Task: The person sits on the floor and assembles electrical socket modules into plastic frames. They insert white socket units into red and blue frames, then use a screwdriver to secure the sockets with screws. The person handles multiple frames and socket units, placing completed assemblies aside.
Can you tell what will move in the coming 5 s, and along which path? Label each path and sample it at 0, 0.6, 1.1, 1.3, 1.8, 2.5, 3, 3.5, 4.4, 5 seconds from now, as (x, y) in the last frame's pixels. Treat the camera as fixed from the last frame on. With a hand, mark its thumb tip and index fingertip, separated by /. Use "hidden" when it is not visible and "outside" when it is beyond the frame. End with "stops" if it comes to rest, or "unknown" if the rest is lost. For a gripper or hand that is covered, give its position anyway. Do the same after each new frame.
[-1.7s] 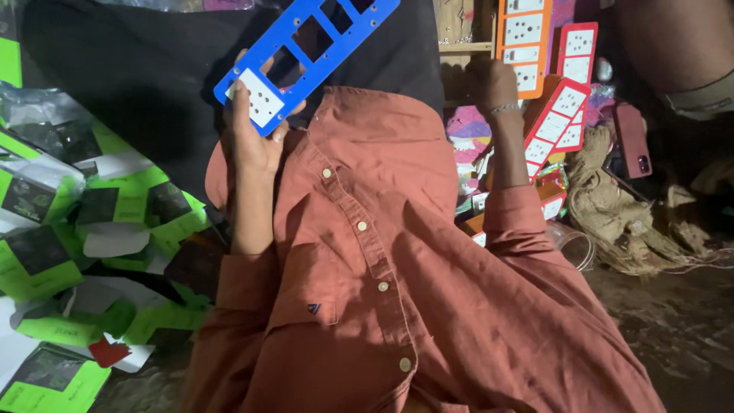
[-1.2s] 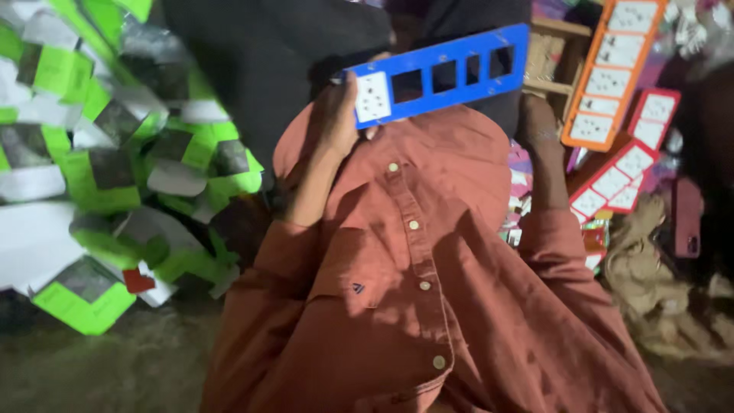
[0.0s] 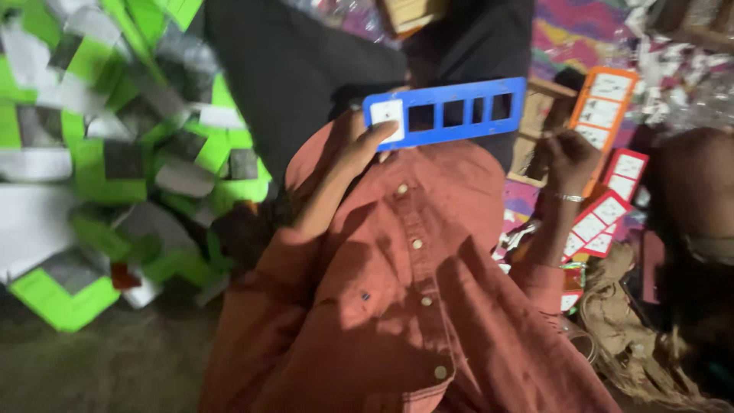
blue plastic frame with white socket: (445, 112) (450, 117) (453, 117) (448, 118) (445, 119) (445, 118) (447, 120) (450, 119) (430, 122) (427, 118)
left hand: (395, 125)/(404, 105) (401, 130)/(408, 98) (394, 132)/(400, 125) (390, 131)/(392, 132) (386, 131)/(386, 128) (382, 133)/(384, 127) (388, 130)/(391, 122) (396, 131)/(400, 127) (372, 131)/(376, 107) (359, 111)/(360, 95)
right hand: (544, 131)/(547, 131) (414, 130)/(417, 117) (393, 117)/(395, 109) (397, 117)/(395, 107) (396, 115)/(400, 106) (395, 113)/(401, 106) (409, 109)/(416, 99) (408, 113)/(416, 108) (373, 118)/(387, 97) (376, 111)/(386, 95)

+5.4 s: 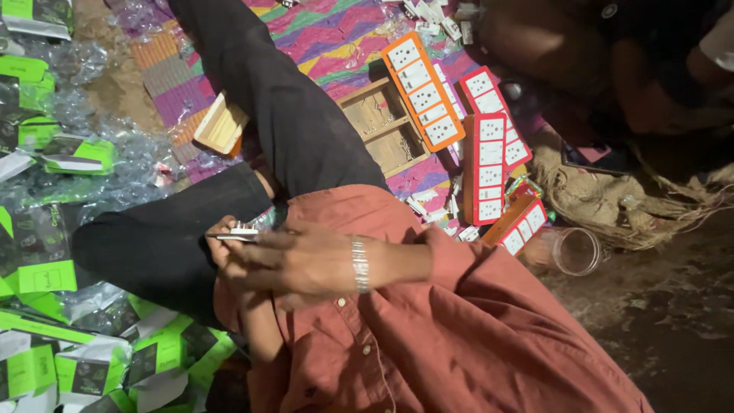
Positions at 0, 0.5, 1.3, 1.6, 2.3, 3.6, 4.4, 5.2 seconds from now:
blue plastic frame with white socket: (275, 240) (271, 306) (290, 314) (256, 300) (280, 289) (287, 281) stops
left hand: (239, 231)/(228, 216) (235, 250)/(230, 226) (240, 261)/(241, 241) (196, 248)/(197, 239) (239, 232)/(231, 220) (242, 235)/(235, 214) (245, 225)/(241, 203) (244, 239)/(237, 209)
right hand: (286, 308)/(243, 288) (375, 131)/(380, 118) (385, 123)/(384, 111) (365, 112)/(374, 105) (363, 106)/(367, 105) (249, 234)/(245, 224) (257, 224)/(247, 217) (250, 228)/(244, 225)

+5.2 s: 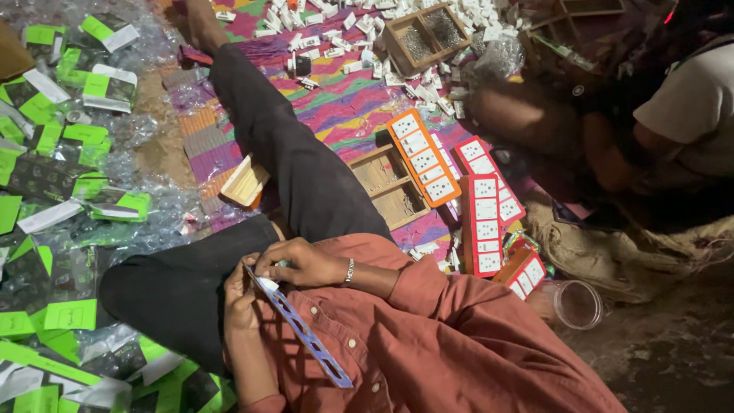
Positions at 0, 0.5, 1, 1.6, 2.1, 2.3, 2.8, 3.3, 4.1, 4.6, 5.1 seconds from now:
blue plastic frame with white socket: (297, 326) (292, 328) (292, 335) (291, 333) (296, 326) (296, 324) (304, 329) (304, 311) (312, 321) (311, 326) (310, 330)
left hand: (257, 288)/(253, 260) (254, 288)/(249, 263) (256, 295)/(252, 271) (252, 287)/(251, 266) (258, 284)/(253, 261) (256, 284)/(251, 263) (261, 285)/(254, 263) (266, 273)/(261, 254) (268, 277)/(261, 258) (269, 277)/(261, 259) (264, 285)/(261, 264)
right hand: (264, 275)/(259, 273) (260, 275)/(258, 270) (261, 286)/(257, 281) (263, 284)/(255, 276) (263, 282)/(259, 274) (261, 281)/(260, 275) (256, 270)/(268, 274) (267, 265)/(274, 269) stops

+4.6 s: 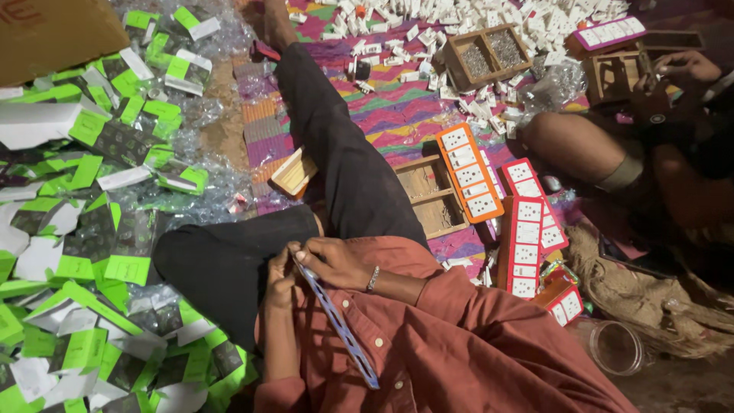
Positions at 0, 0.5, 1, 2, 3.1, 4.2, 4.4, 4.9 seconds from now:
blue plastic frame with white socket: (336, 321) (335, 325) (327, 330) (326, 337) (318, 204) (329, 203) (327, 205) (306, 211)
left hand: (302, 267)/(298, 249) (296, 274)/(297, 254) (295, 279)/(292, 260) (303, 308)/(294, 275) (336, 263)/(326, 237) (344, 262)/(338, 253) (340, 264)/(334, 255) (340, 268)/(307, 240)
right hand: (301, 257)/(311, 260) (299, 262)/(311, 265) (298, 270)/(306, 269) (328, 252)/(329, 252) (424, 175)/(421, 172) (354, 258)/(352, 244) (354, 262)/(352, 251) (345, 268)/(333, 248)

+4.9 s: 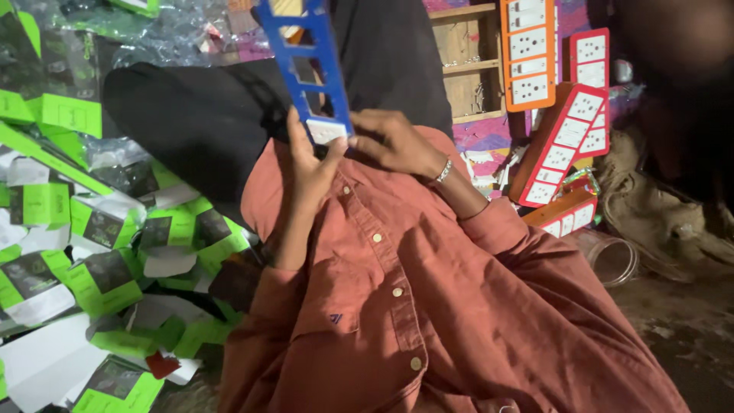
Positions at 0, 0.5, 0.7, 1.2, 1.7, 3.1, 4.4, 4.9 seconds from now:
blue plastic frame with white socket: (304, 57) (249, 75) (254, 77) (247, 76) (227, 67) (216, 64) stops
left hand: (342, 141)/(303, 99) (284, 151)/(282, 96) (285, 153)/(282, 97) (281, 150)/(280, 101) (265, 140)/(272, 103) (258, 139)/(267, 102) stops
right hand: (349, 143)/(336, 115) (483, 86)/(485, 84) (473, 97)/(480, 90) (460, 88)/(463, 85) (437, 92)/(435, 86) (440, 93)/(439, 92) (407, 40)/(422, 44) (428, 42)/(435, 36)

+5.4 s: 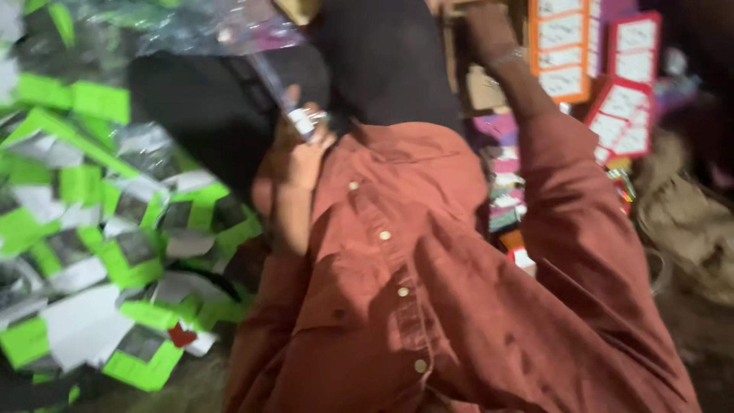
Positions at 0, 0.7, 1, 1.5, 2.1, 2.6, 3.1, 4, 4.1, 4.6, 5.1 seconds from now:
blue plastic frame with white socket: (266, 76) (300, 75) (301, 70) (307, 70) (307, 69) (306, 67) (298, 74) (287, 54) (289, 53) (288, 51) (294, 65)
left hand: (290, 124)/(295, 88) (307, 127)/(314, 74) (310, 131)/(314, 73) (319, 131)/(319, 77) (322, 128)/(319, 77) (320, 130)/(321, 79) (315, 132)/(311, 81) (312, 128)/(309, 81) (312, 128)/(310, 81) (313, 128)/(311, 82) (313, 121)/(311, 81)

